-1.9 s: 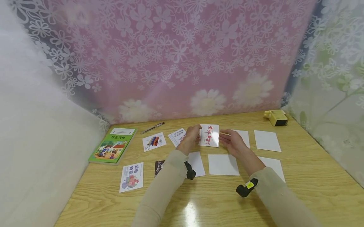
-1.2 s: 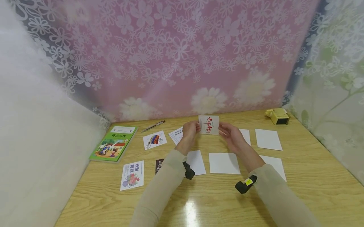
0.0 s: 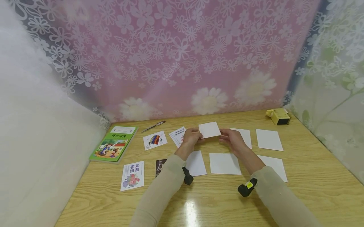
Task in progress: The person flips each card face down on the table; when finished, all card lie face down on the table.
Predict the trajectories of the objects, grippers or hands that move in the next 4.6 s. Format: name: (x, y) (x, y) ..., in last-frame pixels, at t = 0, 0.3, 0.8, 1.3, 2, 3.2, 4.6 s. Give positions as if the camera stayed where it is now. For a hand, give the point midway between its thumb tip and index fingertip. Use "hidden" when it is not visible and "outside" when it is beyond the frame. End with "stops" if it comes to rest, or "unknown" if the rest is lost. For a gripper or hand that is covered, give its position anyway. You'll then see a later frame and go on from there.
left hand: (205, 133) (205, 133) (205, 132) (203, 131) (180, 127) (173, 133) (175, 129)
right hand: (225, 130) (225, 131) (228, 129) (228, 129) (226, 129) (194, 127) (194, 126)

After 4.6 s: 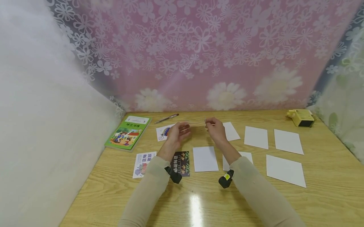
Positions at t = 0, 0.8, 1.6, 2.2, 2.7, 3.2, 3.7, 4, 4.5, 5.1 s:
white card with pink blossoms: (197, 126) (192, 127) (199, 133) stops
left hand: (189, 123) (189, 128) (193, 131) (180, 127) (159, 128) (159, 130) (158, 128) (158, 125) (158, 125) (161, 130)
right hand: (209, 122) (206, 130) (213, 131) (206, 127) (190, 126) (185, 125) (184, 126) (182, 125) (179, 123) (181, 130)

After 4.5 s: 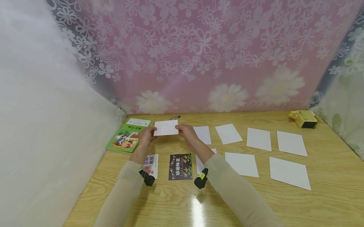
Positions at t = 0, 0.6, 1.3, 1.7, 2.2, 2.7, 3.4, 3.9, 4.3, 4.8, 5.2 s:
white card with rainbow-colored drawing: (166, 128) (168, 131) (168, 139) stops
dark card with white lettering: (180, 166) (180, 166) (180, 166) (180, 166) (180, 166) (180, 166) (179, 164) (174, 158) (174, 148) (177, 151) (175, 155)
left hand: (160, 127) (162, 132) (160, 138) (160, 139) (163, 141) (168, 151) (173, 155) (169, 150) (169, 144) (172, 152) (171, 151)
right hand: (180, 125) (183, 132) (180, 133) (181, 132) (191, 136) (197, 145) (195, 147) (191, 142) (191, 145) (190, 145) (188, 152)

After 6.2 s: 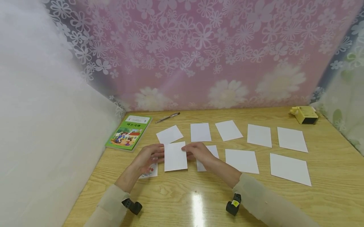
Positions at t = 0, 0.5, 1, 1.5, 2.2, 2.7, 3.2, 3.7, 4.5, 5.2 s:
white card with purple text and bouquet: (147, 166) (147, 166) (147, 166) (147, 166) (146, 164) (144, 161) (145, 158) (147, 152) (147, 150) (146, 156)
left hand: (166, 146) (166, 146) (162, 146) (144, 148) (139, 152) (140, 153) (142, 153) (142, 150) (143, 150) (141, 156)
right hand: (188, 149) (189, 148) (182, 147) (169, 149) (163, 151) (161, 152) (160, 153) (162, 149) (162, 150) (161, 155)

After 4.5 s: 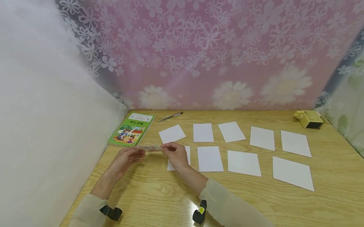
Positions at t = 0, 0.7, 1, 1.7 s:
white card with purple text and bouquet: (150, 149) (149, 155) (149, 157) hidden
left hand: (146, 148) (144, 154) (142, 155) unknown

